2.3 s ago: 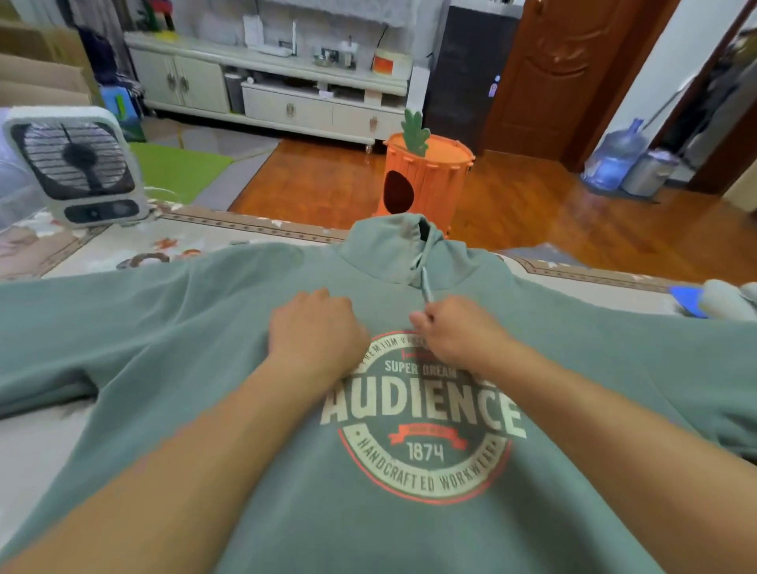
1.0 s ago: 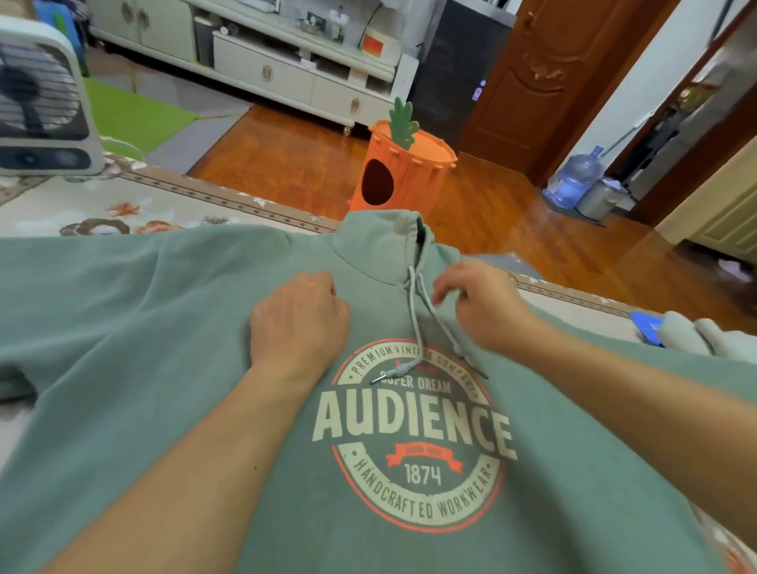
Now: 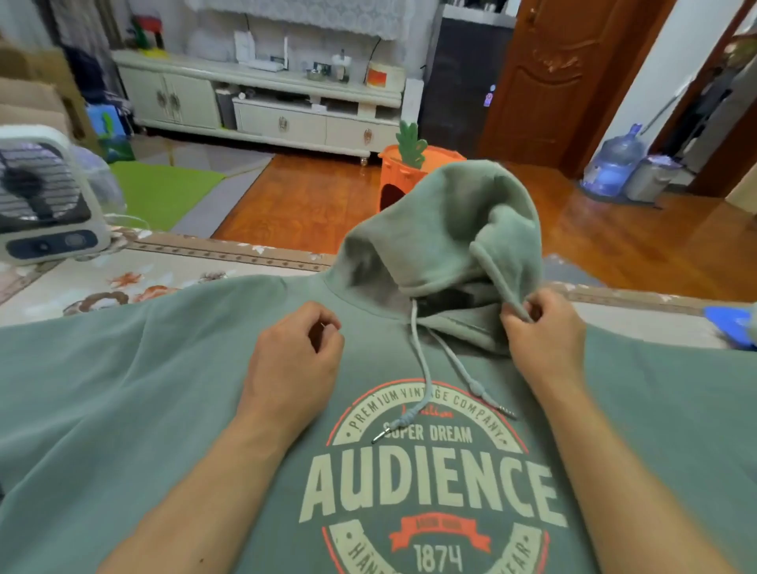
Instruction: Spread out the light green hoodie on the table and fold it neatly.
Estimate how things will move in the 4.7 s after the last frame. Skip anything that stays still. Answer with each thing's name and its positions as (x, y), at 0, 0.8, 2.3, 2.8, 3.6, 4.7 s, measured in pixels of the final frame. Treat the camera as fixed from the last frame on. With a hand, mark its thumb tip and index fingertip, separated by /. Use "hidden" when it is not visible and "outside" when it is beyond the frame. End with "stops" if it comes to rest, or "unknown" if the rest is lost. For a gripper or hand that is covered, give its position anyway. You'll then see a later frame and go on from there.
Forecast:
light green hoodie: (420, 521) (450, 472) outside outside (423, 563) outside
left hand: (329, 330)/(336, 332) (375, 186)/(377, 167) (317, 398)/(308, 295) (283, 255)/(301, 289) (336, 312)/(321, 342) (284, 346)/(283, 362)
right hand: (508, 306)/(523, 317) (545, 302)/(558, 312) (595, 415)/(559, 359) (525, 291)/(514, 299) (497, 338)/(511, 347) (606, 398)/(598, 407)

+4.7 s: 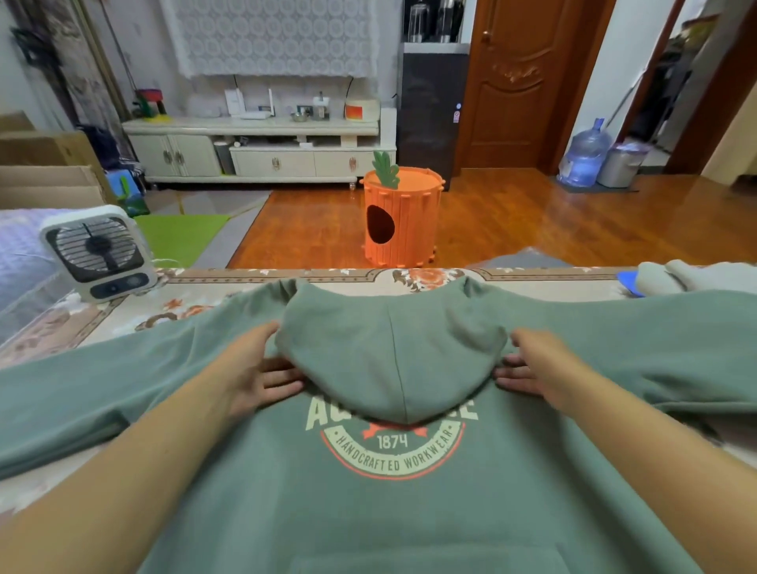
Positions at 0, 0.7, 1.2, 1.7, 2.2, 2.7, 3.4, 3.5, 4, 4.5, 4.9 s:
light green hoodie: (394, 467) (389, 463) (392, 465) (391, 468) (393, 455) (393, 467) (395, 471) (396, 470) (405, 469) (432, 484) (449, 488)
left hand: (285, 326)/(287, 339) (300, 319)/(307, 323) (286, 324)/(267, 316) (375, 369)/(351, 389) (343, 320)/(324, 298) (420, 367)/(411, 327) (275, 359)/(256, 333) (297, 349)/(288, 306) (416, 389)/(406, 351) (619, 449)/(586, 403) (611, 444)/(583, 402)
right hand: (509, 337)/(505, 345) (458, 317)/(464, 331) (488, 328)/(489, 295) (415, 354)/(419, 369) (420, 305)/(435, 289) (447, 307)/(450, 300) (483, 352)/(493, 336) (493, 348)/(496, 322) (433, 366)/(433, 341) outside outside

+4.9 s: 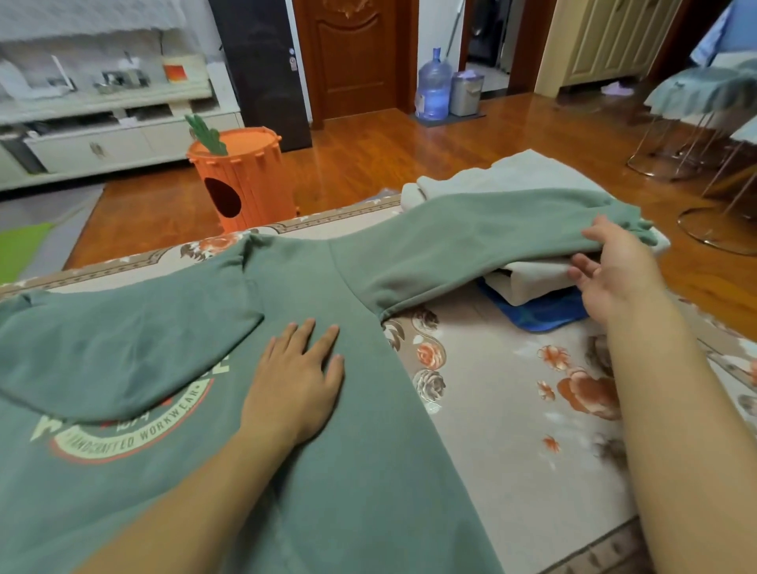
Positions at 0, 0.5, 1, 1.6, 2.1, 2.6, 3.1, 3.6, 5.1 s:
light green hoodie: (172, 444) (175, 443) (191, 443) (231, 382) (222, 380) (227, 378) (210, 427) (216, 444) (207, 444)
left hand: (337, 354)/(332, 324) (334, 355)/(331, 327) (334, 353)/(331, 325) (419, 312)/(426, 295) (401, 316)/(420, 299) (425, 316)/(426, 308) outside/(87, 273) (58, 447)/(74, 433) (156, 477)/(182, 401)
right hand: (583, 229)/(591, 214) (621, 227)/(636, 230) (634, 189)/(644, 186) (607, 240)/(612, 238) (611, 202)/(609, 202) (621, 205)/(618, 204) (164, 178)/(128, 120) (375, 343)/(361, 297) (214, 376)/(223, 331)

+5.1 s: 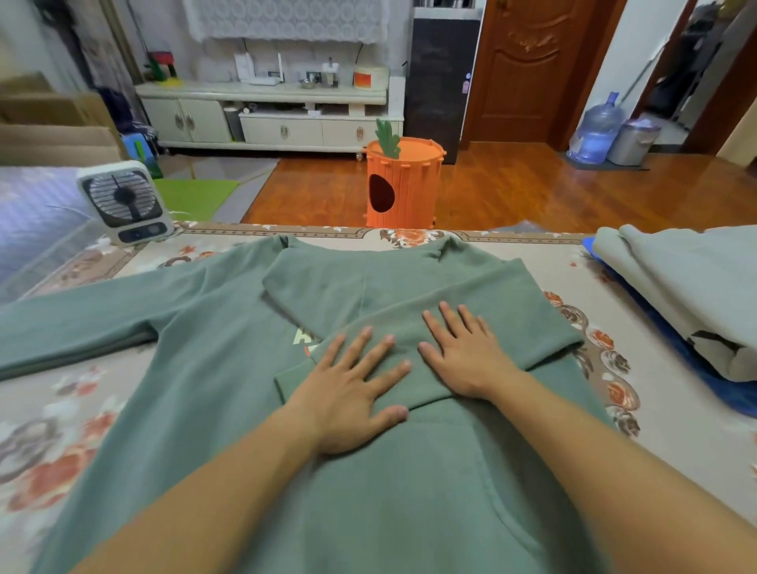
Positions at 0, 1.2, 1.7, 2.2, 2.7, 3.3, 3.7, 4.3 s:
light green hoodie: (361, 396) (289, 367) (287, 372) (302, 366) (256, 414) (354, 400) (349, 404) (358, 397)
left hand: (406, 404)/(409, 354) outside outside outside (199, 163)/(204, 123) (192, 340)/(183, 322) (170, 349)/(194, 307) (275, 370)/(264, 375)
right hand: (423, 344)/(428, 310) (168, 341)/(160, 339) (162, 338)/(154, 330) (146, 342)/(163, 347) (300, 73)/(270, 133) (436, 332)/(441, 339) (444, 389)/(444, 378) (415, 351)/(439, 370)

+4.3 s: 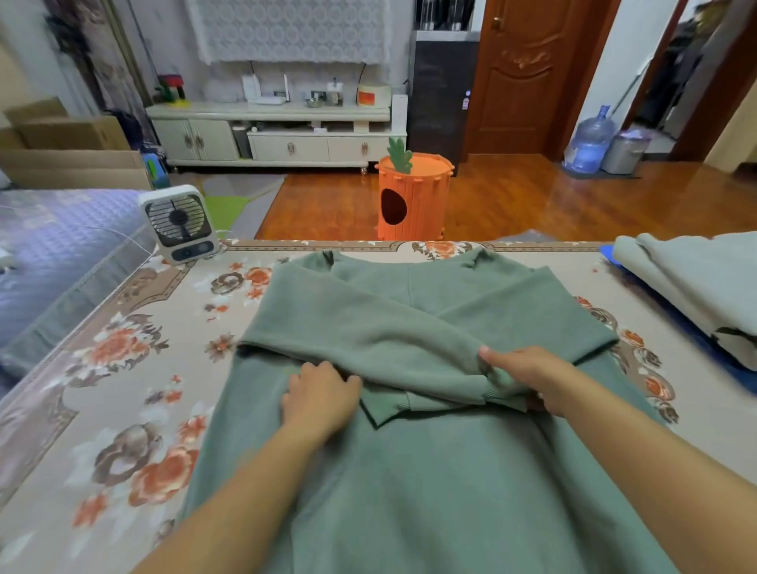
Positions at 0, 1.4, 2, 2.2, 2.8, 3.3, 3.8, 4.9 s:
light green hoodie: (420, 396) (426, 402) (404, 401) (404, 401) (399, 394) (424, 402) (465, 437) (413, 406)
left hand: (347, 374)/(332, 380) (421, 442)/(417, 397) (388, 412)/(390, 386) (329, 388)/(325, 362) (218, 403)/(207, 409) (318, 277)/(311, 262) (279, 391)/(243, 391) (330, 349)/(318, 322)
right hand: (475, 353)/(493, 369) (425, 373)/(426, 335) (387, 324)/(390, 315) (345, 278)/(346, 255) (393, 265)/(399, 271) (531, 306)/(534, 292) (526, 346)/(527, 330) (454, 288)/(461, 274)

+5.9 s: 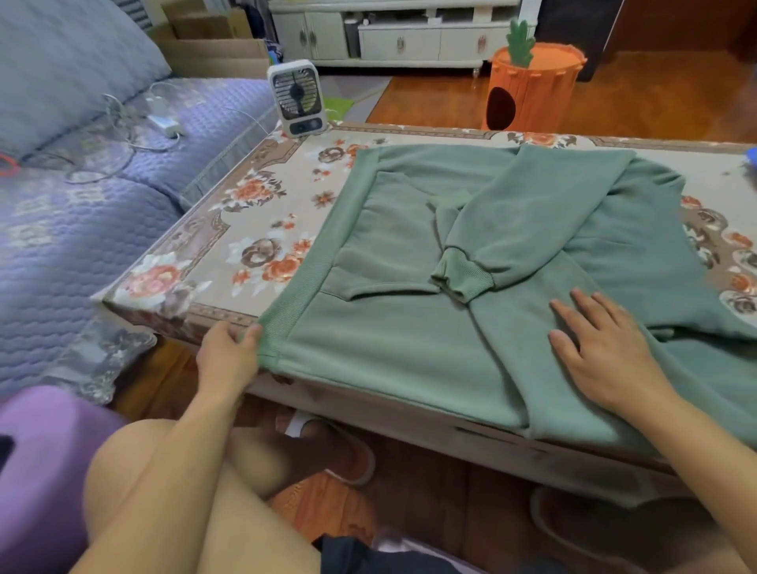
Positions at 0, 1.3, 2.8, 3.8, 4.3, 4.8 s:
light green hoodie: (485, 284) (504, 287) (505, 255) (512, 251) stops
left hand: (254, 325)/(242, 345) (366, 411)/(407, 339) (516, 296)/(518, 269) (511, 299)/(516, 267) (369, 266)/(368, 239) (403, 304)/(462, 282)
right hand: (553, 332)/(558, 308) (595, 471)/(572, 384) (679, 304)/(659, 288) (523, 281)/(525, 254) (520, 288)/(525, 255) (621, 342)/(572, 288)

